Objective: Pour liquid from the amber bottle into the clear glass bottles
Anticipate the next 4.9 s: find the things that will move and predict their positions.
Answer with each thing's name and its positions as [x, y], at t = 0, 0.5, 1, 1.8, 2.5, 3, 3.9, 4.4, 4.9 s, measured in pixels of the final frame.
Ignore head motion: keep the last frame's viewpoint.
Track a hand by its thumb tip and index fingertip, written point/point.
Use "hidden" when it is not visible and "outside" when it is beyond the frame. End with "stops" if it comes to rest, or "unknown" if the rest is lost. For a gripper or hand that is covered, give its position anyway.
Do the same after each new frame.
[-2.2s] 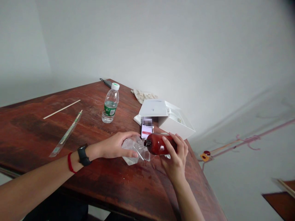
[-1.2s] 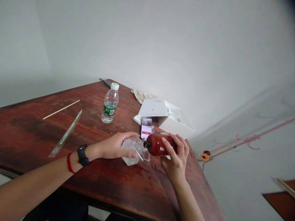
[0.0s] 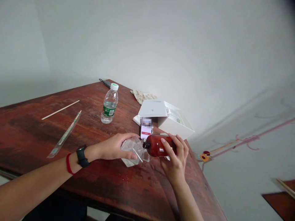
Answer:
amber bottle: [160, 145] [160, 145] [160, 145] [160, 145] [160, 146] [160, 146] [158, 146] [171, 144] [174, 141]
square clear glass bottle: [132, 152] [132, 152] [132, 152] [132, 152] [132, 153] [132, 153] [133, 151] [134, 143] [126, 125]
left hand: [138, 159]/[142, 141] [139, 159]/[142, 141] [139, 159]/[141, 141] [139, 159]/[142, 142] [138, 160]/[142, 142] [138, 160]/[142, 142] [138, 157]/[142, 140] [136, 147]/[137, 131] [130, 130]/[123, 118]
right hand: [163, 148]/[161, 141] [164, 149]/[161, 140] [163, 148]/[161, 140] [163, 148]/[161, 140] [162, 148]/[161, 141] [163, 148]/[161, 140] [159, 149]/[162, 139] [159, 148]/[177, 136] [166, 140]/[176, 137]

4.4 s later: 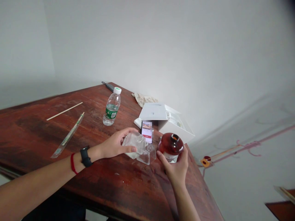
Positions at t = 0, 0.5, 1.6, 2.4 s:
square clear glass bottle: [135, 145] [127, 128] [129, 135] [128, 136]
left hand: [137, 149]/[138, 134] [131, 132]/[125, 121] [131, 137]/[125, 128] [127, 133]/[127, 124]
right hand: [159, 151]/[177, 139] [166, 143]/[176, 140] stops

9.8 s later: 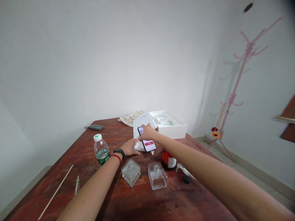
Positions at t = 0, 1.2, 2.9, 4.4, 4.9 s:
black smartphone with lit screen: [147, 139] [144, 135] [143, 147] stops
flat white power bank: hidden [139, 147] [133, 152] stops
right hand: [140, 134]/[142, 130] [138, 135]/[137, 127] [146, 158]/[137, 137] [168, 155]/[173, 140] [166, 158]/[173, 140]

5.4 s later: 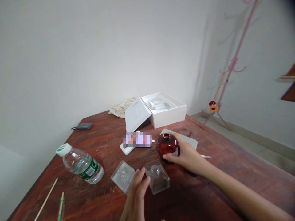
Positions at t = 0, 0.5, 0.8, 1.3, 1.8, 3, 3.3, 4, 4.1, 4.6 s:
square clear glass bottle: [157, 177] [157, 177] [157, 177] [157, 177] [161, 188] [155, 183] [150, 178] [148, 175] [149, 175] [142, 179]
left hand: [144, 194]/[151, 175] [151, 204]/[149, 167] [153, 192]/[151, 160] [162, 213]/[156, 164] [162, 211]/[154, 166] [156, 201]/[150, 168] [153, 193]/[146, 164] [151, 187]/[143, 162] [150, 187]/[143, 162] [134, 145]/[134, 130]

